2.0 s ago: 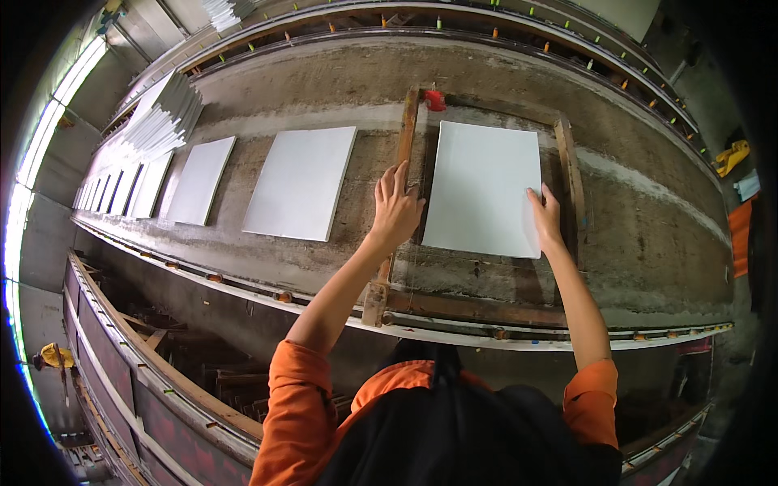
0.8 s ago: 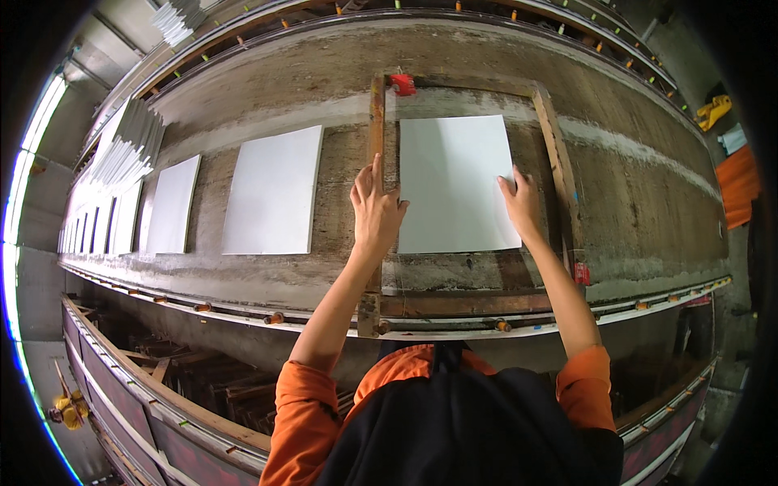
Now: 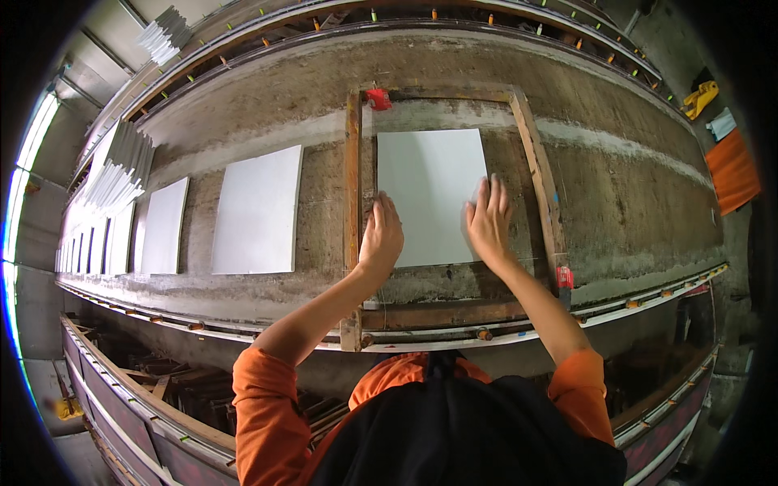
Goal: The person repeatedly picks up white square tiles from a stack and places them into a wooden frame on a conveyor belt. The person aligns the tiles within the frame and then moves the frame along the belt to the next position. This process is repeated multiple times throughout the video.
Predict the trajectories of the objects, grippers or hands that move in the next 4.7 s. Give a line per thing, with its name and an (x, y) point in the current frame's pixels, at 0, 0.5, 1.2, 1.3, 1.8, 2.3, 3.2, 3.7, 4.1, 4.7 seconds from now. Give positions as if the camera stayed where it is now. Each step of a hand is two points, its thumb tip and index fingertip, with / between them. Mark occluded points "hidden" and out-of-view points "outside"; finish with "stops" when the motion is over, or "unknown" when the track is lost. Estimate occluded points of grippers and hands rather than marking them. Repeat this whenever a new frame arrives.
wooden frame with red corner tags: (450, 204) (450, 204) (450, 204) (450, 204) (450, 204) (450, 204) (450, 204) (450, 204) (452, 195) (532, 155)
left hand: (384, 228)/(384, 204) (434, 202)/(426, 170) (426, 147)/(389, 127) (424, 158)/(386, 138) (425, 192)/(383, 166) (429, 224)/(388, 188) (432, 160)/(392, 131) (441, 248)/(419, 206) (368, 208)/(347, 190) (459, 163)/(425, 128)
right hand: (468, 204)/(485, 182) (447, 203)/(447, 172) (457, 138)/(473, 122) (457, 146)/(474, 128) (461, 183)/(478, 158) (458, 213)/(481, 181) (461, 152)/(480, 131) (469, 255)/(462, 222) (531, 212)/(556, 178) (611, 173)/(626, 149)

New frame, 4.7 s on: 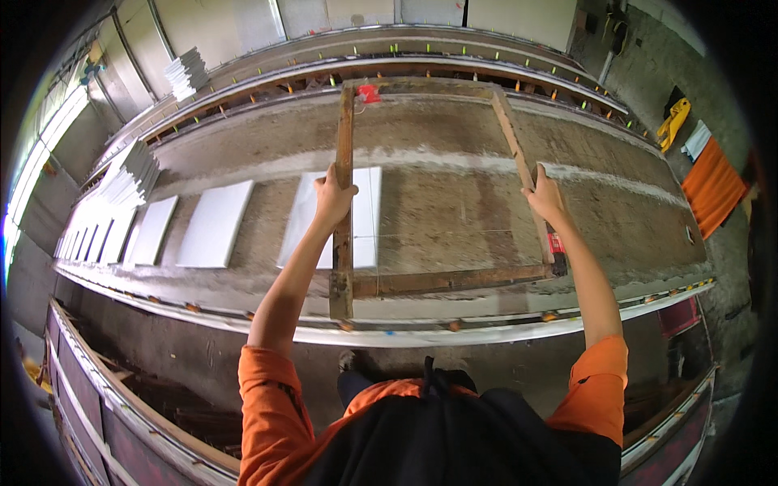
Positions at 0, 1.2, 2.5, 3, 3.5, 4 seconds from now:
wooden frame with red corner tags: (438, 185) (485, 226) (437, 178) stops
left hand: (356, 190)/(334, 165) (411, 234)/(398, 203) (305, 430)/(300, 426) (227, 416)/(222, 412) (125, 375)/(123, 371) (89, 305)/(89, 300)
right hand: (525, 191)/(542, 167) (552, 236)/(565, 213) (344, 370)/(343, 372) (240, 363)/(238, 366) (127, 332)/(124, 335) (109, 270)/(108, 273)

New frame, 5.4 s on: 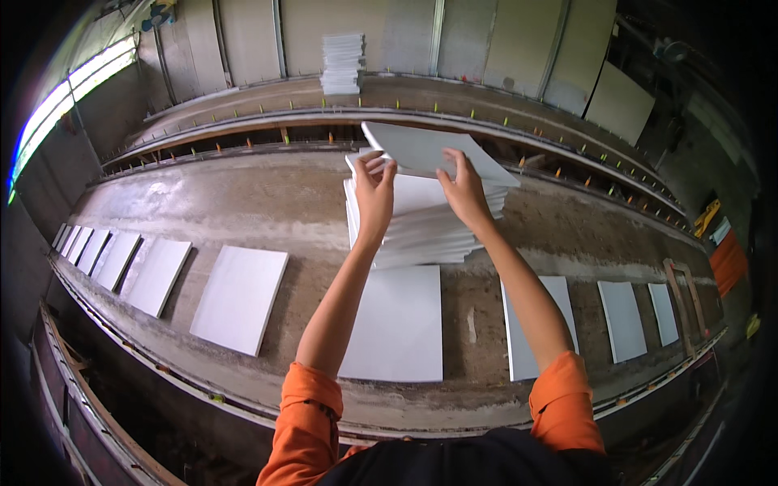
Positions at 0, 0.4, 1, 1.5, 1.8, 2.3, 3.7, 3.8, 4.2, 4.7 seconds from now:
white square tile: (435, 153) (443, 155) (680, 320) (695, 440) (698, 438) (720, 386) (701, 305) (697, 305) (693, 309) (693, 311)
left hand: (399, 165)/(387, 157) (418, 164)/(415, 165) (636, 353)/(632, 336) (667, 415)/(665, 401) (680, 409)/(679, 404) (703, 373)/(701, 366) (682, 314)/(681, 305) (679, 316)/(678, 307) (679, 319)/(677, 314) (679, 322)/(676, 317)
right hand: (444, 171)/(452, 154) (451, 190)/(448, 172) (648, 354)/(663, 337) (658, 470)/(667, 470) (665, 470)/(671, 470) (703, 419)/(710, 418) (693, 308)/(693, 300) (690, 308)/(690, 301) (686, 313)/(685, 306) (685, 315)/(684, 308)

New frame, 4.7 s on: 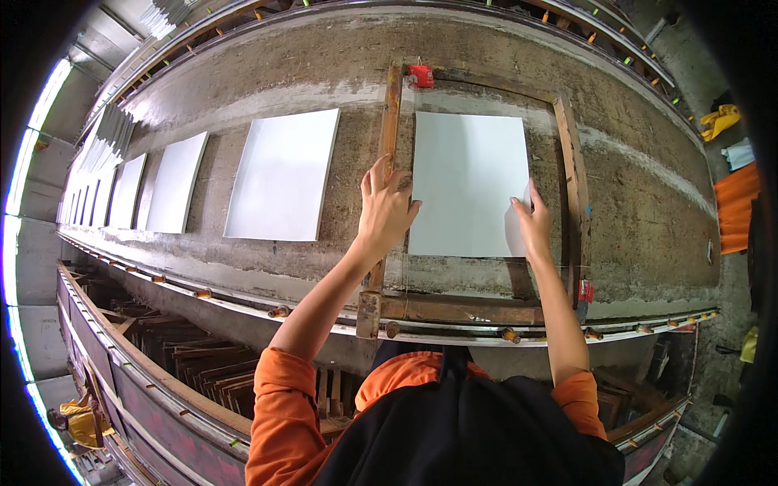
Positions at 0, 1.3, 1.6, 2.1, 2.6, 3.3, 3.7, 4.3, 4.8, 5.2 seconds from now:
wooden frame with red corner tags: (479, 197) (478, 195) (478, 195) (478, 195) (478, 195) (478, 195) (478, 195) (478, 195) (485, 195) (574, 190)
white square tile: (470, 185) (468, 188) (467, 188) (464, 201) (462, 200) (465, 187) stops
left hand: (417, 203)/(409, 187) (432, 219)/(444, 188) (465, 224)/(439, 181) (466, 139)/(438, 100) (451, 115)/(423, 90) (454, 176)/(413, 146) (461, 235)/(419, 184) (449, 225)/(407, 170) (386, 202)/(370, 186) (483, 185)/(463, 165)
right hand: (513, 199)/(530, 183) (493, 210)/(508, 182) (487, 213)/(496, 180) (474, 139)/(470, 110) (517, 112)/(534, 104) (518, 163)/(543, 150) (480, 220)/(514, 181) (520, 223)/(556, 180) (565, 213)/(589, 176) (619, 203)/(641, 170)

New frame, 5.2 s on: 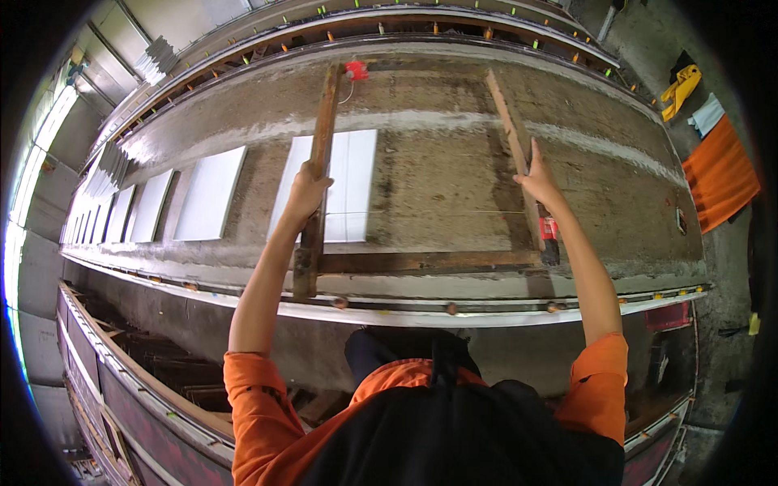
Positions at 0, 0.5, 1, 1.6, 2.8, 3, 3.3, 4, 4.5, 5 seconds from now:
wooden frame with red corner tags: (421, 168) (495, 184) (495, 192) (503, 191) (364, 152) stops
left hand: (329, 181)/(318, 170) (424, 197)/(403, 184) (423, 201)/(401, 185) (431, 203)/(413, 185) (237, 370)/(227, 363) (231, 400)/(223, 397) (221, 395)/(216, 392) (133, 356)/(130, 353) (100, 320)/(99, 317) (79, 241)/(77, 237)
right hand: (512, 177)/(533, 136) (569, 203)/(587, 173) (566, 207)/(583, 186) (574, 209)/(590, 188) (267, 340)/(255, 339) (257, 361)/(245, 362) (231, 342)/(224, 342) (134, 313)/(132, 314) (98, 284)/(98, 286) (102, 197)/(103, 197)

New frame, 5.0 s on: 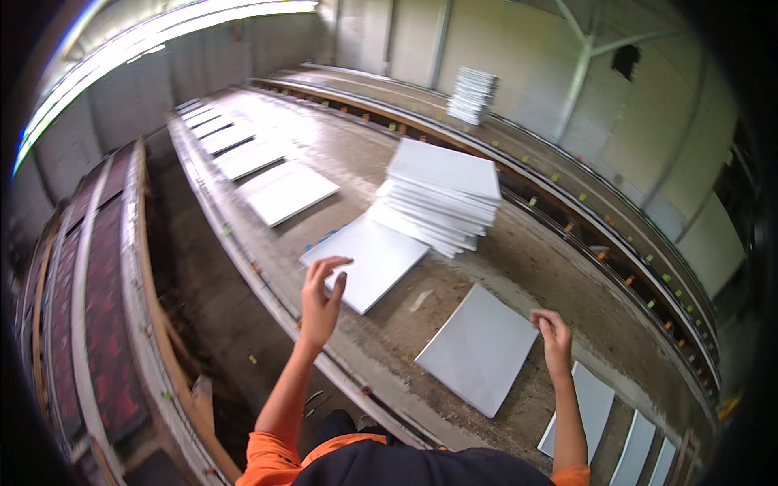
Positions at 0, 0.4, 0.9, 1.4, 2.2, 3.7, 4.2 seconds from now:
white square tile: (445, 169) (445, 169) (442, 168) (450, 137) outside hidden hidden
left hand: (344, 275)/(346, 260) (393, 175)/(381, 163) (404, 175)/(395, 161) (402, 160)/(395, 135) (591, 446)/(602, 421) unknown
right hand: (543, 318)/(534, 313) (513, 227)/(518, 219) (497, 196)/(513, 193) (506, 175)/(535, 177) outside unknown

